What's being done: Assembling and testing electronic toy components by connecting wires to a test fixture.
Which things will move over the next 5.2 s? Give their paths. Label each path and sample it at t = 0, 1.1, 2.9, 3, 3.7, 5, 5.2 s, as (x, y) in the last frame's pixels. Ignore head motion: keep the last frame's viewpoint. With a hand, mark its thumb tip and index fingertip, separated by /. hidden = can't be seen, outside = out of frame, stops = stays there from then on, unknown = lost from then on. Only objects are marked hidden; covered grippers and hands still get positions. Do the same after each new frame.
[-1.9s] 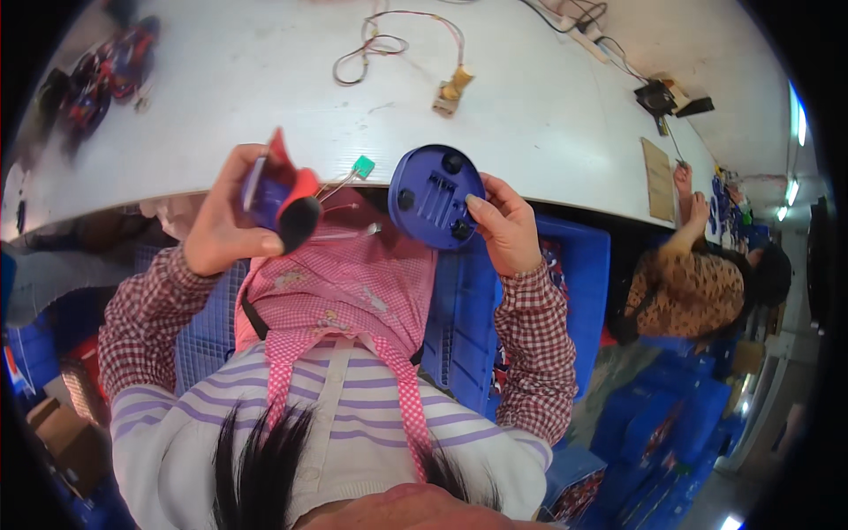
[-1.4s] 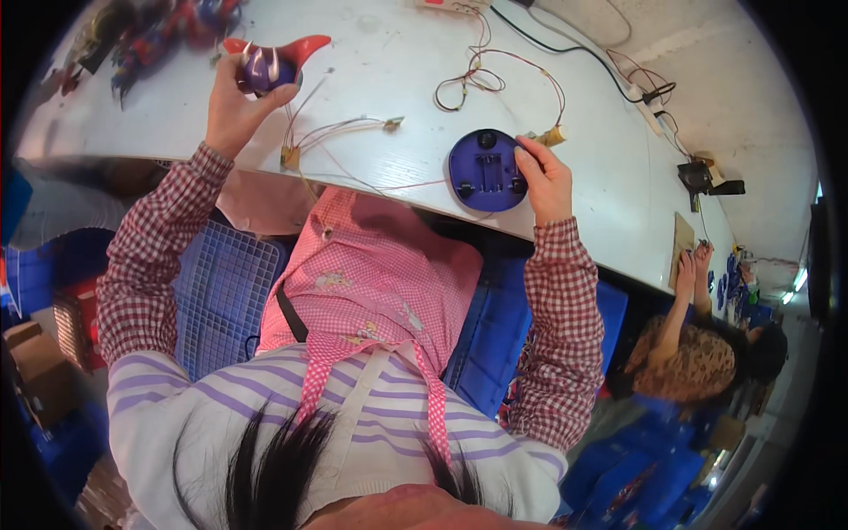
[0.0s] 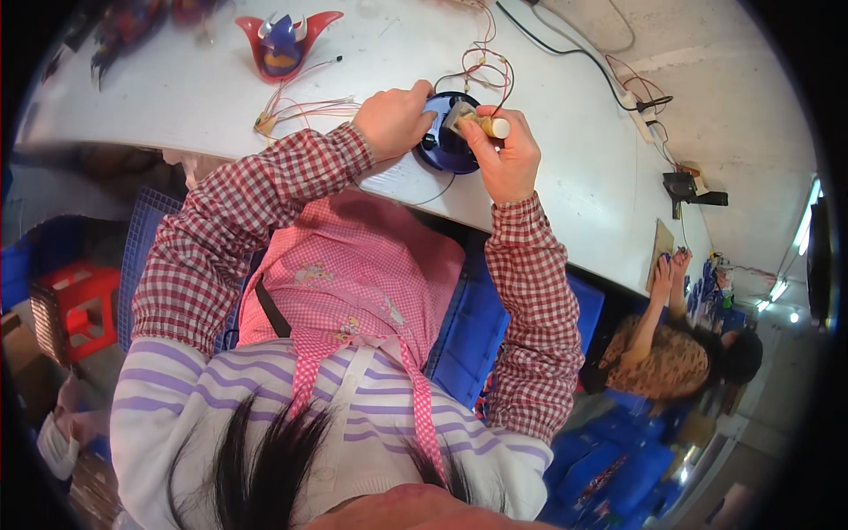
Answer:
wired test plug with yellow handle: (477, 123) (460, 137) (467, 136) stops
left hand: (433, 114)/(425, 95) (422, 115)/(426, 102) (288, 200)/(304, 193) (282, 197)/(305, 195) (240, 133)/(248, 93) (204, 125)/(213, 106) (206, 124)/(213, 107)
right hand: (469, 123)/(480, 112) (449, 139)/(462, 131) (371, 127)/(381, 105) (372, 126)/(384, 100) (281, 192)/(292, 178) (327, 169)/(335, 167) (326, 170)/(335, 166)

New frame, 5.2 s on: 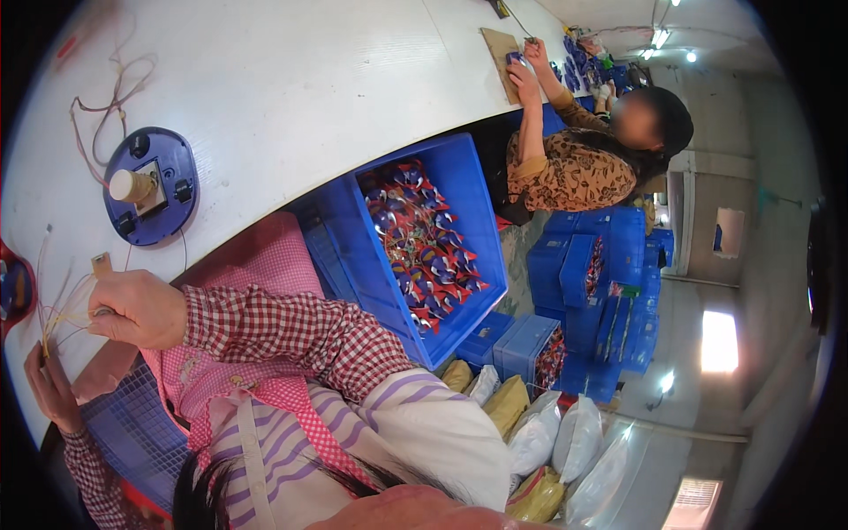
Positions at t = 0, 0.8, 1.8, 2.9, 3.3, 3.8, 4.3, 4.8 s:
wire harness with small circuit boards: (57, 322) (55, 321) (64, 334) (61, 333) (62, 328) (68, 314) (66, 303) (61, 309)
left hand: (45, 357)/(36, 342) (44, 354)/(36, 339) (51, 365)/(40, 348) (49, 360)/(38, 344) (48, 357)/(37, 341) (56, 350)/(44, 339) (58, 334)/(46, 328) (58, 355)/(46, 342)
right hand: (101, 332)/(103, 317) (101, 332)/(103, 314) (109, 350)/(106, 329) (110, 348)/(106, 328) (109, 346)/(107, 327) (113, 328)/(107, 315) (111, 310)/(108, 298) (110, 310)/(92, 288)

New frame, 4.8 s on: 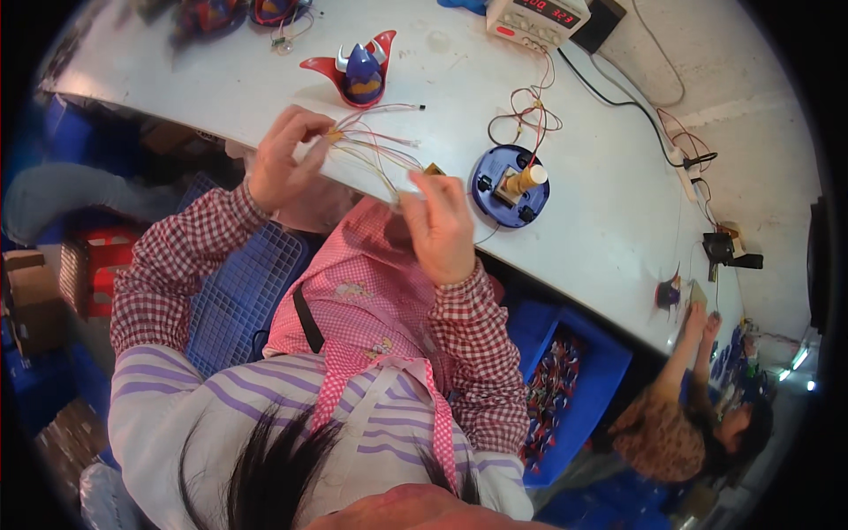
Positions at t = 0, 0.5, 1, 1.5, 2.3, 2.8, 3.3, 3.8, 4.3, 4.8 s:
purple horned toy head with red collar: (360, 76) (360, 76) (360, 76) (360, 76) (360, 76) (360, 76) (360, 76) (367, 74) (393, 76) (472, 127)
wired test plug with yellow handle: (522, 182) (522, 182) (522, 182) (522, 182) (522, 182) (528, 174) (586, 186) stops
wire harness with small circuit boards: (358, 140) (378, 155) (377, 160) (373, 161) (374, 161) (366, 148) (366, 148) (366, 148) (380, 128) (496, 179)
left hand: (324, 147)/(333, 130) (399, 232)/(405, 222) (411, 189)/(423, 205) (404, 202)/(401, 212) (402, 218)/(395, 216) (498, 228)/(510, 142) (488, 241)/(497, 163) (368, 109)/(339, 81) (401, 90)/(383, 71) (460, 131)/(481, 98)
right hand: (409, 197)/(418, 173) (444, 184)/(449, 166) (429, 196)/(441, 179) (422, 225)/(428, 214) (423, 240)/(429, 228) (504, 175)/(527, 163) (582, 171)/(588, 174) (367, 190)/(366, 157) (356, 159)/(348, 139) (526, 147)/(529, 128)

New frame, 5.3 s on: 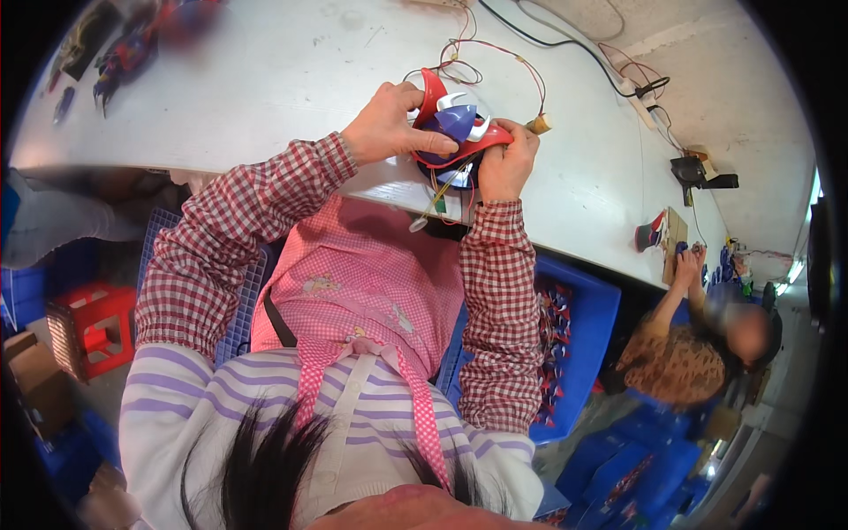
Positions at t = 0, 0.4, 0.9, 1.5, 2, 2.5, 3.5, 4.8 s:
purple horned toy head with red collar: (450, 126) (399, 125) (99, 114) (124, 78) (158, 58) (158, 58) hidden hidden
round blue toy base: (453, 159) (415, 168) (125, 127) (119, 99) (138, 86) (138, 86) hidden hidden
wire harness with small circuit boards: (443, 185) (401, 212) (132, 160) (123, 124) (135, 117) hidden hidden hidden
left hand: (440, 150)/(435, 107) (407, 154)/(415, 101) (111, 107)/(112, 105) (98, 103)/(109, 103) (213, 126)/(218, 105) (410, 335)/(431, 329) (415, 336)/(440, 335) (426, 349)/(433, 340)
right hand: (492, 137)/(496, 122) (477, 104)/(473, 93) (376, 126)/(383, 114) (347, 123)/(355, 119) (339, 122)/(346, 117) (326, 127)/(335, 126) (299, 138)/(310, 134) unknown

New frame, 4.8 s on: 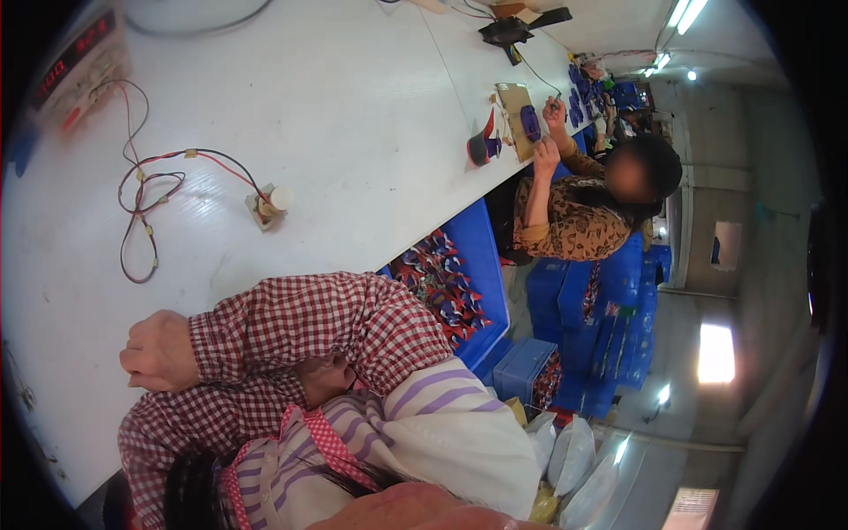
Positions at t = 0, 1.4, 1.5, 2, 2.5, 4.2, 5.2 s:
purple horned toy head with red collar: (482, 146) (482, 146) (482, 146) (482, 146) (482, 146) (374, 90) (404, 231)
round blue toy base: (530, 122) (530, 122) (530, 122) (530, 122) (530, 122) (367, 117) (416, 221)
wire harness with small circuit boards: (505, 130) (505, 130) (505, 130) (505, 130) (505, 130) (392, 138) (362, 265)
left hand: (340, 390)/(339, 375) (327, 372)/(336, 354) (334, 370)/(344, 352) (269, 353)/(265, 342) (263, 369)/(257, 361) (286, 369)/(275, 357) (417, 269)/(382, 214)

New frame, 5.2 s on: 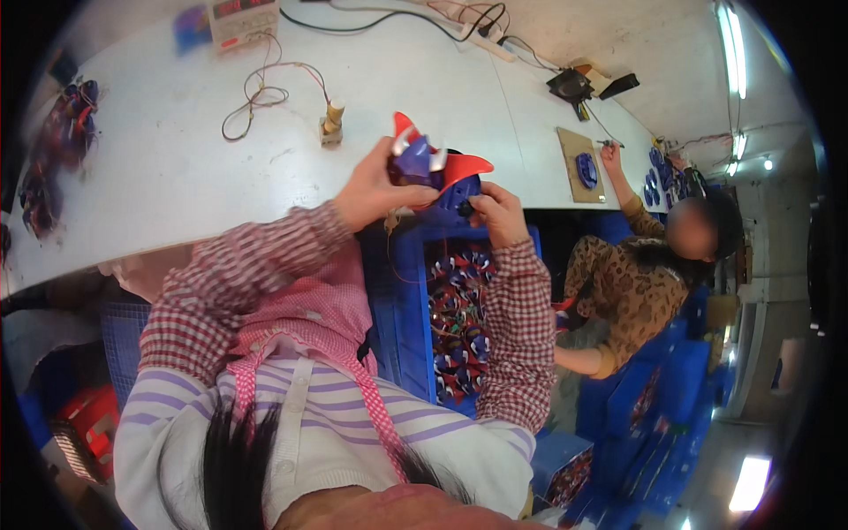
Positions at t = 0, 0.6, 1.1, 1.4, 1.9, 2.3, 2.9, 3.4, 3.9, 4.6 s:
wired test plug with yellow handle: (331, 125) (331, 125) (331, 125) (336, 111) (284, 150) (283, 168) (275, 168) stops
purple horned toy head with red collar: (421, 159) (144, 180) (157, 136) (147, 149) stops
round blue toy base: (452, 196) (303, 180) (292, 164) (292, 164) (287, 166) (288, 170) (278, 173) stops
wire harness with small circuit boards: (396, 223) (170, 228) (178, 196) (178, 196) (178, 196) (178, 196) (178, 196) (182, 201) (191, 201) (180, 208)
left hand: (427, 197)/(413, 155) (172, 192)/(146, 167) (175, 149)/(153, 147) (175, 163)/(160, 151) (265, 159)/(262, 142) (263, 158)/(263, 144) (168, 203)/(161, 183) (185, 196)/(179, 191) (173, 263)/(160, 248) (179, 279)/(192, 262)
right hand: (472, 198)/(465, 188) (339, 179)/(332, 173) (351, 132)/(372, 119) (334, 100)/(340, 100) (281, 154)/(288, 139) (278, 171)/(286, 159) (288, 215)/(293, 196) (221, 277)/(228, 257) (200, 271)/(200, 269) (204, 266)/(200, 267)

